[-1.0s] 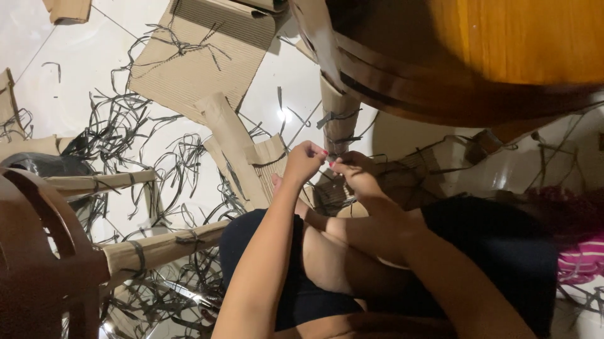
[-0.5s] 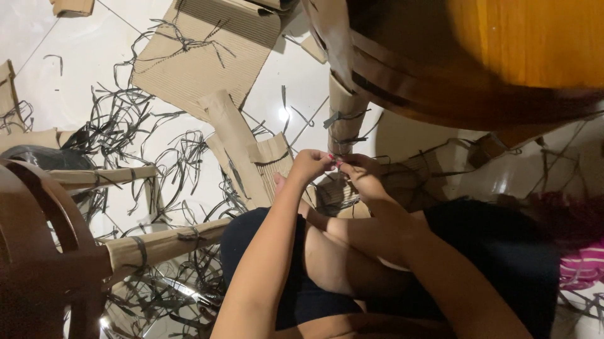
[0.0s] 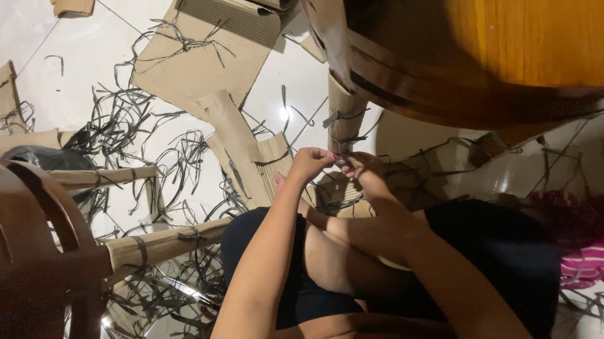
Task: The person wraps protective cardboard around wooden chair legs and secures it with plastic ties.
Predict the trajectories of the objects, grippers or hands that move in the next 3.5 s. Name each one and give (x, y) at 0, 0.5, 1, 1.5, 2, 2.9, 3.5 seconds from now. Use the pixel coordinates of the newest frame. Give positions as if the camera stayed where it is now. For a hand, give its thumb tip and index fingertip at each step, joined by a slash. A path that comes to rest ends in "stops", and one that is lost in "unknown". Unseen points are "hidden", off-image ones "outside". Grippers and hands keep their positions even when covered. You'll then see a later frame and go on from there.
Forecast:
right hand: (343, 156)/(341, 159) (343, 171)/(345, 170) (342, 170)/(346, 169) (339, 154)/(340, 156) (346, 161)/(344, 160) stops

